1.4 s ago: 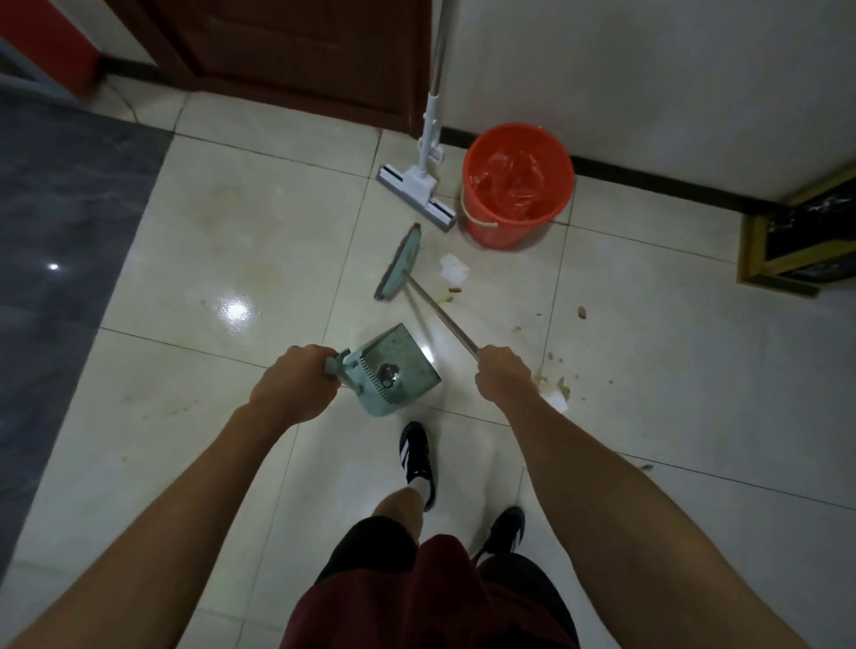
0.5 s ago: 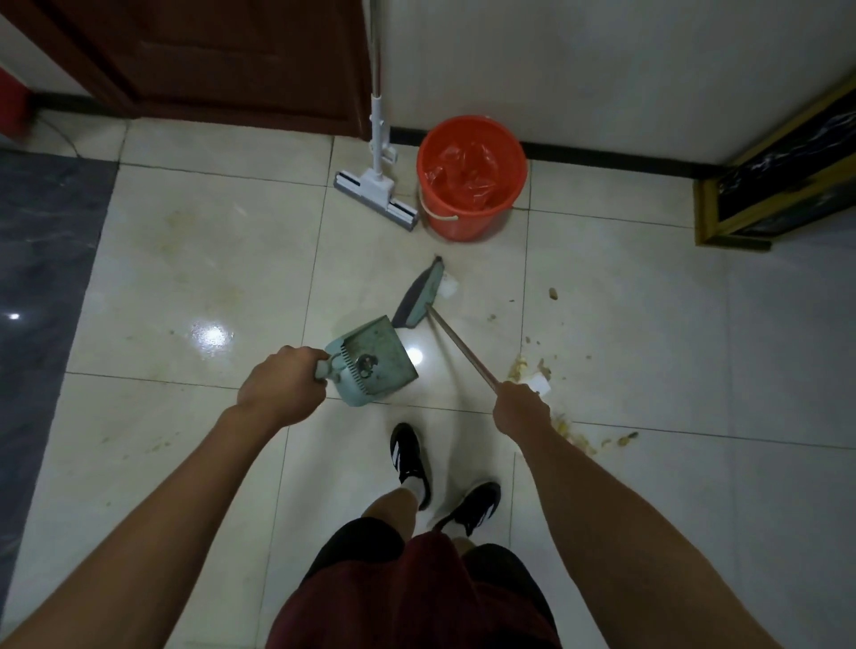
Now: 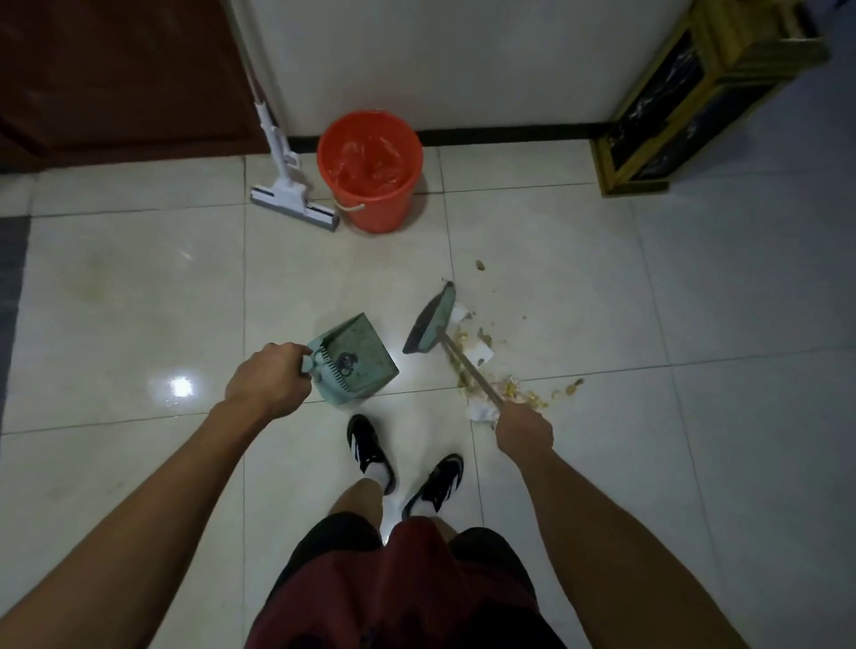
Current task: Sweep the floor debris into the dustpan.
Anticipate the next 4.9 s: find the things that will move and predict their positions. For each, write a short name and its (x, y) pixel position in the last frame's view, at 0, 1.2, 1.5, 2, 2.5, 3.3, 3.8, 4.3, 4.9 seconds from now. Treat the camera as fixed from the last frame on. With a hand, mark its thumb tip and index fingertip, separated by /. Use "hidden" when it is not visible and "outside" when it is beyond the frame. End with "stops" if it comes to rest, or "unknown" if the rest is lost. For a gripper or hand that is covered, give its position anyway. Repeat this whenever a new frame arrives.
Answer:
green long-handled dustpan: (352, 361) (377, 211) (382, 218) (400, 295) (412, 354) (435, 332) (453, 367) (447, 408) (401, 404)
green broom with yellow-tipped metal handle: (436, 327) (439, 184) (471, 218) (486, 327) (503, 374) (533, 334) (599, 378) (577, 428) (546, 398)
pile of food scraps and tissue: (484, 379) (484, 379) (484, 379) (495, 392) (490, 397) stops
left hand: (300, 376)/(312, 368) (328, 210)/(336, 212) (331, 209)/(339, 213) (350, 281)/(359, 282) (362, 334)/(375, 335) (390, 313)/(403, 313) (402, 350)/(414, 348) (390, 384)/(402, 382) (356, 379)/(365, 380)
right hand: (511, 414)/(508, 416) (472, 273)/(473, 279) (484, 309)/(487, 316) (477, 437)/(479, 438) (493, 506)/(497, 502) (499, 428)/(503, 428) (525, 477)/(527, 474) (498, 501)/(496, 500) (448, 526)/(462, 516)

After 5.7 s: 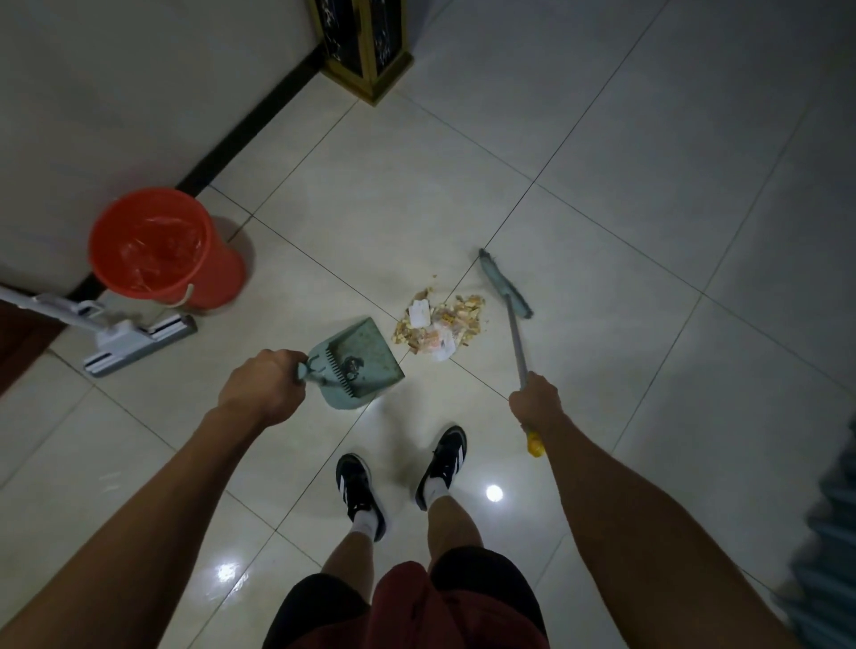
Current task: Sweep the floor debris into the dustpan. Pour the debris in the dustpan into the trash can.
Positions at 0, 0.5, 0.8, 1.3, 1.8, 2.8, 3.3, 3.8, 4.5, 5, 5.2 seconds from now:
green long-handled dustpan: (356, 364) (350, 363) (337, 367) (318, 384) (282, 397) (273, 404) (321, 398) (312, 399) (285, 395) (249, 371) (218, 358)
green broom with yellow-tipped metal handle: (507, 294) (450, 318) (403, 338) (347, 358) (318, 329) (353, 356) (448, 349) (369, 377) (318, 354) (314, 280) (292, 263)
pile of food scraps and tissue: (436, 327) (424, 330) (398, 350) (358, 361) (333, 372) (315, 381) (344, 374) (347, 376) (323, 364) (286, 328) (257, 312)
left hand: (295, 381)/(304, 376) (296, 356)/(299, 356) (286, 373)/(295, 371) (280, 384)/(292, 379) (233, 410)/(244, 400) (219, 408)/(228, 403) (267, 391)/(275, 384) (260, 396)/(267, 395) (229, 411)/(240, 406) (171, 408)/(176, 406) (119, 412)/(119, 412)
right hand: (522, 395)/(529, 383) (480, 435)/(484, 422) (446, 463)/(445, 447) (419, 494)/(416, 466) (422, 452)/(421, 418) (467, 422)/(472, 419) (511, 456)/(518, 454) (421, 490)/(426, 485) (417, 462)/(412, 475) (418, 400)/(403, 389) (409, 379)/(391, 378)

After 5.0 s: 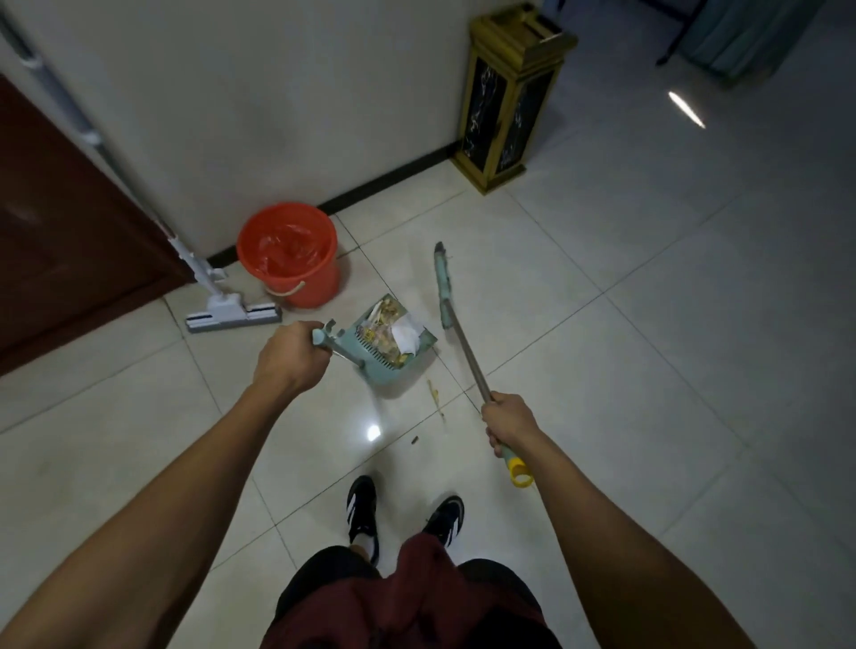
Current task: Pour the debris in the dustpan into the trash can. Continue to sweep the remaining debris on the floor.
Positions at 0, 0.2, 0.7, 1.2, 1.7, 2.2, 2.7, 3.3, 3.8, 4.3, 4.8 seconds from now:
green long-handled dustpan: (385, 343) (377, 323) (306, 253) (160, 205) (167, 189) (199, 181) (245, 166) (250, 169) (235, 194) (226, 253) (187, 414)
green broom with yellow-tipped metal handle: (445, 297) (439, 279) (397, 238) (299, 221) (290, 217) (321, 219) (344, 237) (355, 239) (362, 248) (369, 284) (335, 368)
pile of food scraps and tissue: (391, 332) (382, 312) (312, 236) (166, 191) (184, 189) (230, 211) (261, 208) hidden hidden hidden hidden
left hand: (326, 348)/(330, 348) (304, 335)/(304, 335) (202, 276)/(204, 273) (103, 245)/(115, 238) (147, 240)/(169, 232) (211, 243)/(214, 239) (243, 248)/(247, 246) (280, 261)/(279, 257) (280, 267)/(276, 266) (207, 317)/(218, 286) (177, 489)/(190, 455)
right hand: (494, 413)/(480, 404) (494, 392)/(476, 389) (458, 345)/(439, 346) (371, 320)/(358, 324) (355, 312)/(340, 313) (379, 316)/(366, 317) (400, 327)/(387, 329) (403, 325)/(393, 328) (416, 333)/(408, 332) (433, 366)/(426, 360) (418, 431)/(414, 433)

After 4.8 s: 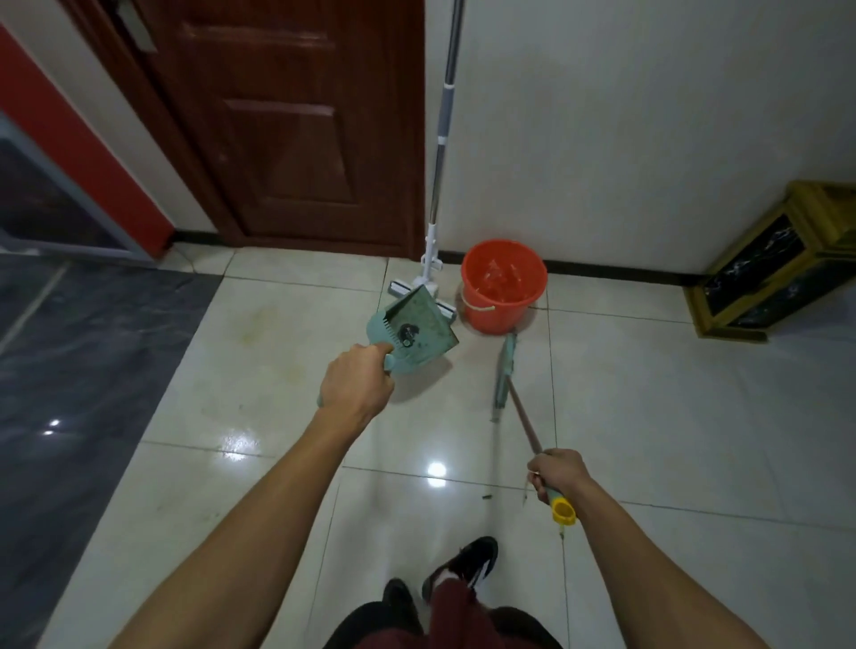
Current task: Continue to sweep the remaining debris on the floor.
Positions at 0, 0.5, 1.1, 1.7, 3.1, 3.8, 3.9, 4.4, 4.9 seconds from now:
green long-handled dustpan: (412, 331) (426, 410) (465, 464) (443, 553) (559, 580) (511, 625) (506, 631) (517, 605) (536, 589)
green broom with yellow-tipped metal handle: (506, 376) (510, 372) (530, 429) (518, 517) (625, 480) (601, 572) (612, 552) (643, 563) (554, 547)
left hand: (376, 371)/(393, 357) (383, 448)/(396, 433) (410, 497)/(419, 486) (385, 582)/(398, 572) (504, 627)/(505, 603) (474, 633)/(469, 622) (466, 633)/(465, 624) (474, 591)/(472, 586) (488, 569)/(488, 562)
right hand: (537, 474)/(532, 474) (533, 472)/(531, 470) (552, 540)/(544, 539) outside (645, 603)/(626, 590) outside outside outside outside

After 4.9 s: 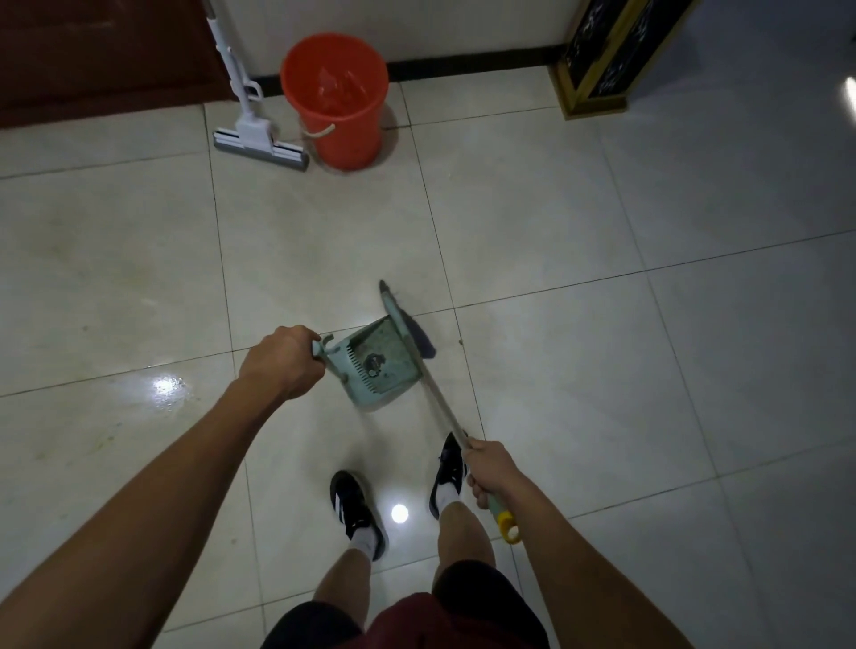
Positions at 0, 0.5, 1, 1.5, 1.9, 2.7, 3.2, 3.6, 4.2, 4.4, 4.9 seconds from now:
green long-handled dustpan: (376, 363) (347, 391) (336, 395) (333, 401) (337, 407) (288, 435) (264, 434) (303, 394) (427, 233) (427, 175) (445, 71)
green broom with yellow-tipped metal handle: (405, 329) (383, 321) (394, 348) (387, 325) (468, 349) (330, 337) (315, 374) (340, 326) (500, 161) (504, 103) (508, 29)
left hand: (320, 360)/(322, 356) (285, 381)/(288, 379) (285, 392)/(287, 392) (286, 401)/(286, 392) (286, 415)/(287, 408) (227, 441)/(227, 437) (206, 440)/(205, 446) (253, 396)/(252, 398) (365, 237)/(363, 242) (376, 178)/(371, 185) (409, 76)/(406, 83)
right hand: (471, 457)/(464, 447) (485, 466)/(473, 442) (458, 470)/(452, 462) (480, 478)/(474, 457) (508, 469)/(506, 459) (447, 486)/(438, 465) (403, 485)/(395, 473) (451, 454)/(433, 447) (580, 286)/(561, 288) (578, 225)/(561, 231) (581, 121)/(572, 120)

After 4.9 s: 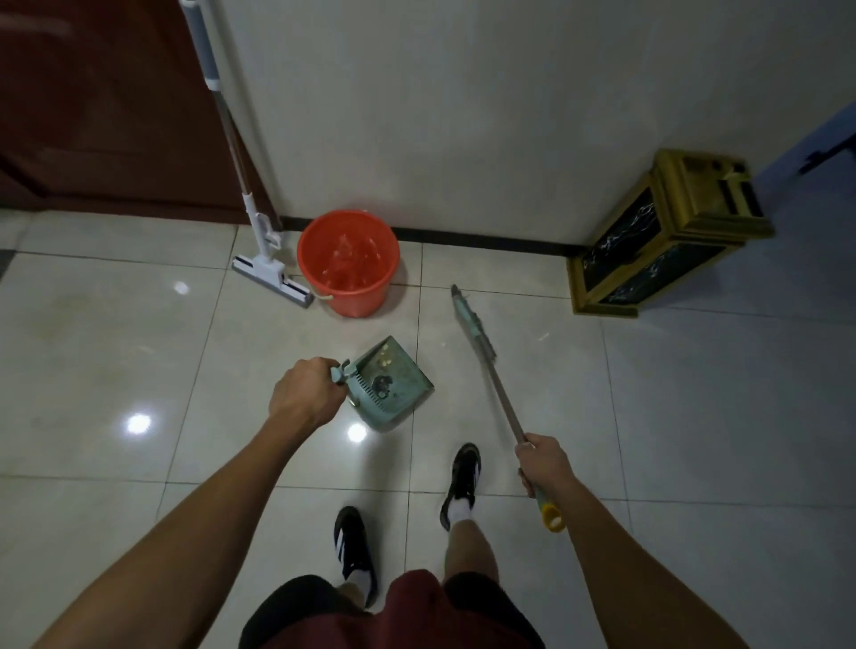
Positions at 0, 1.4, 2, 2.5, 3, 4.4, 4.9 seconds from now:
green long-handled dustpan: (387, 383) (413, 332) (420, 327) (405, 343) (300, 417) outside outside
green broom with yellow-tipped metal handle: (475, 331) (452, 292) (441, 294) (445, 294) (347, 359) (60, 629) outside
left hand: (344, 387)/(342, 388) (383, 345)/(381, 345) (395, 330)/(390, 327) (372, 352)/(367, 351) (260, 453)/(262, 459) outside outside
right hand: (526, 450)/(518, 444) (542, 383)/(534, 376) (534, 386)/(525, 378) (536, 384)/(521, 374) (468, 420)/(452, 421) (232, 563)/(234, 553) (214, 603)/(206, 611)

